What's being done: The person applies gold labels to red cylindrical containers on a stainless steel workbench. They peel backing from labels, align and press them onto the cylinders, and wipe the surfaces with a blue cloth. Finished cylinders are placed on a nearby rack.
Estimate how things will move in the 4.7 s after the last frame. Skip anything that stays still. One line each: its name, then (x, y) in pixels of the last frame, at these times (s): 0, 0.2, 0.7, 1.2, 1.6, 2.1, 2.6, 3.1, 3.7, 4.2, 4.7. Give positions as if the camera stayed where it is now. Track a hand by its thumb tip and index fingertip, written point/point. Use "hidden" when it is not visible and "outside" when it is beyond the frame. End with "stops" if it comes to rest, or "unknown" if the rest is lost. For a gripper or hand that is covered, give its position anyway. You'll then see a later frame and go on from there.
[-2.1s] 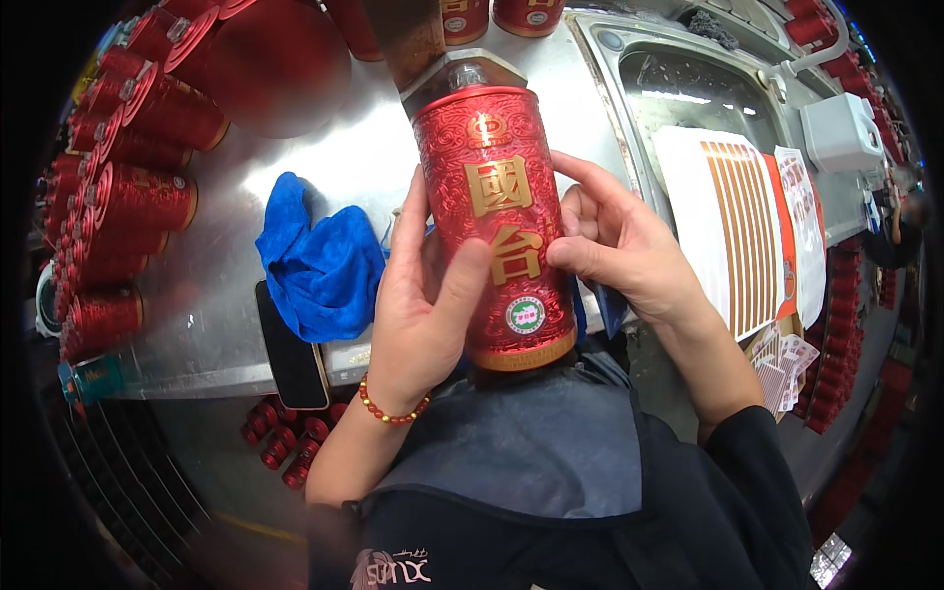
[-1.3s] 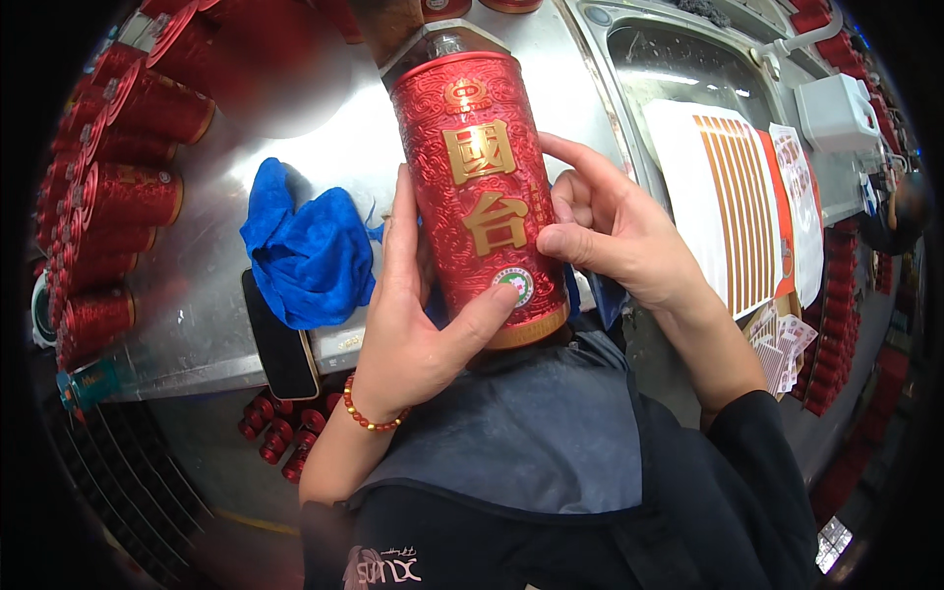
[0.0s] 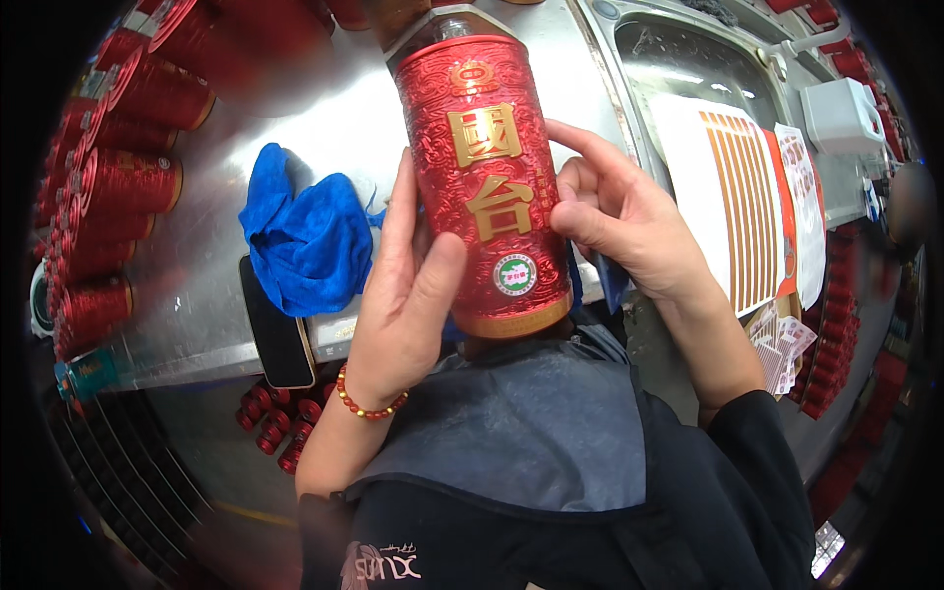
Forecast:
red bottle with gold characters: (487, 186) (487, 187) (489, 184) (498, 183) (498, 181) (491, 185) (481, 164) (483, 163) (481, 160) (480, 184) (480, 184)
small dark blue scraper: (612, 280) (618, 258) (540, 160) (523, 49) (535, 11) (546, 47) (528, 123) (513, 97) (478, 251) (514, 169) (592, 204)
left hand: (464, 238)/(419, 151) (479, 244)/(417, 150) (535, 282)/(412, 153) (543, 290)/(413, 154) (540, 288)/(414, 154) (538, 296)/(415, 160) (407, 123)/(384, 59) (396, 115)/(386, 73) (336, 178)/(403, 122) (318, 254)/(339, 177) (379, 283)/(359, 202)
right hand: (541, 215)/(528, 131) (581, 168)/(546, 135) (543, 175)/(514, 127) (522, 89)/(485, 55) (531, 58)/(500, 23) (544, 79)/(513, 36) (579, 139)/(523, 85) (578, 118)/(523, 60) (528, 290)/(475, 280) (540, 241)/(481, 218) (576, 212)/(554, 177)

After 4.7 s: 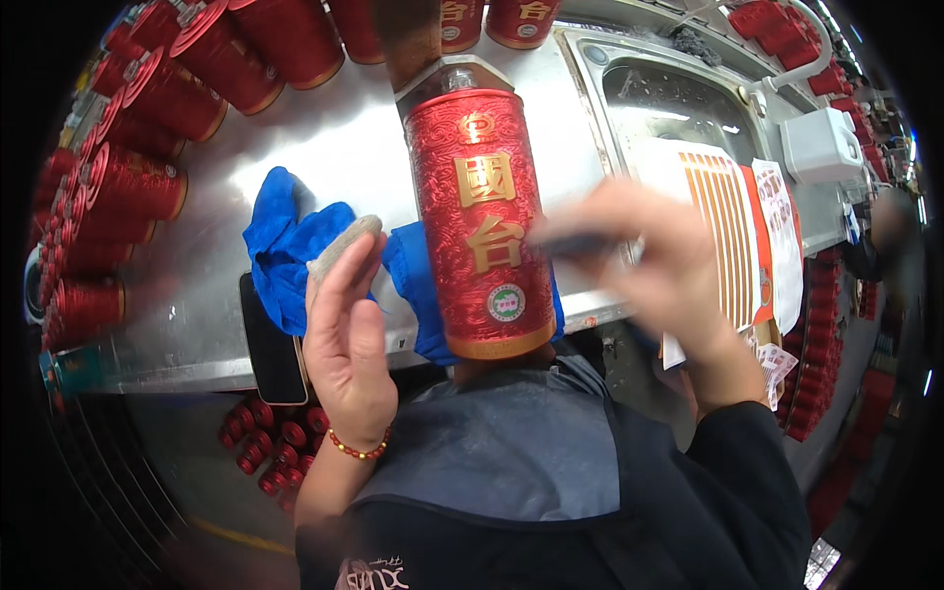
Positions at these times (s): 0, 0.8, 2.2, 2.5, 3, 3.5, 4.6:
small dark blue scraper: (575, 243) (533, 299) hidden hidden (567, 191) hidden (504, 306)
left hand: (382, 308)/(365, 232) (536, 351)/(422, 202) (513, 351)/(410, 208) (515, 352)/(402, 208) (504, 369)/(402, 205) (398, 97)/(470, 110) (395, 91)/(484, 104)
right hand: (561, 250)/(543, 219) (572, 331)/(527, 306) (504, 227)/(471, 204) (514, 314)/(489, 296) (552, 225)/(542, 203) (473, 193)/(464, 177) (540, 300)/(513, 299)

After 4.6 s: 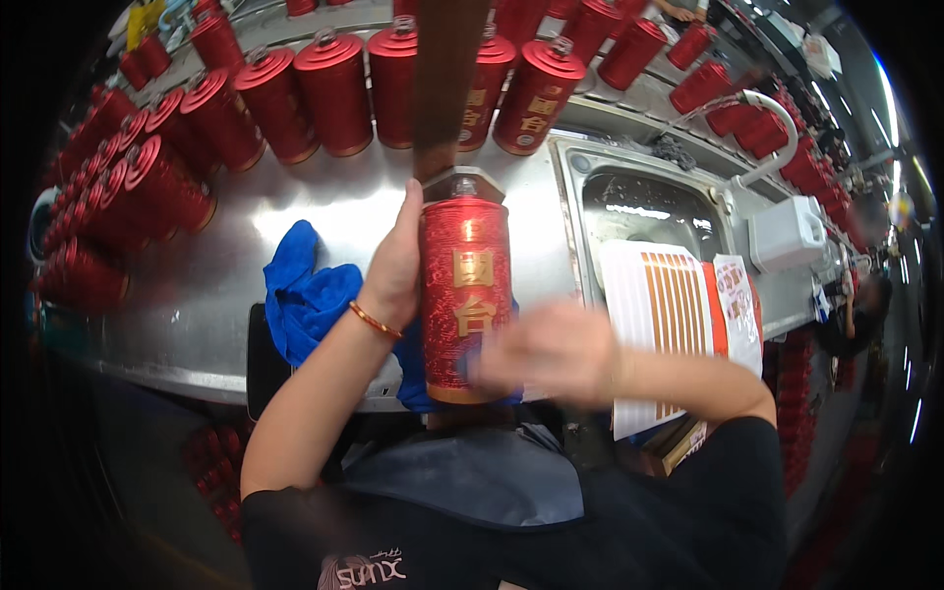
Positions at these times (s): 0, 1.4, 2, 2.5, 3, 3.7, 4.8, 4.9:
red bottle with gold characters: (468, 292) (648, 159) (582, 106) stops
plain red embossed bottle: hidden (614, 2) (614, 2) (614, 2) (624, 32) (630, 339) (479, 295) (481, 296)
small dark blue scraper: (475, 361) (709, 181) (627, 91) (628, 69) (627, 43) (714, 291) (575, 272) (642, 251)
left hand: (412, 183)/(479, 204) (481, 266)/(486, 231) (354, 307)/(372, 285) (352, 299)/(371, 287) (313, 311)/(334, 291) (534, 367)/(573, 265) (453, 250)/(446, 228) (453, 249)/(447, 229)
right hand: (502, 360)/(482, 356) (676, 115)/(682, 107) (595, 56)/(600, 54) (582, 47)/(585, 47) (618, 12)/(637, 20) (631, 242)/(601, 222) (527, 220)/(513, 194) (600, 228)/(592, 201)

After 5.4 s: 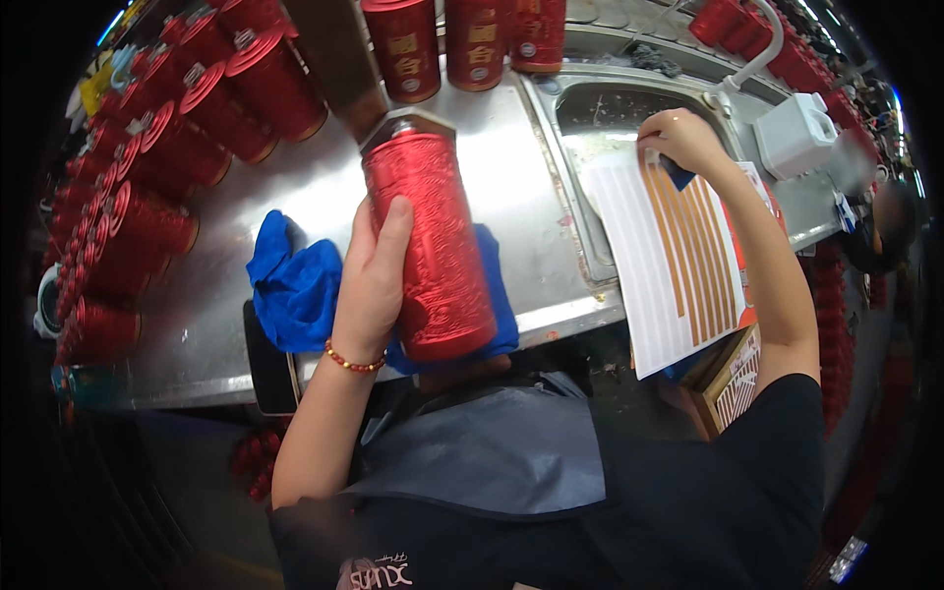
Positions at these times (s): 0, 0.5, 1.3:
plain red embossed bottle: (429, 240) (393, 221) (393, 221)
gold label strip: (665, 236) (608, 334) (601, 419)
left hand: (392, 201)/(404, 186) (554, 444)/(474, 223) (547, 476)/(570, 378)
right hand: (644, 145)/(644, 141) (681, 362)/(676, 346) (602, 443)/(612, 417)

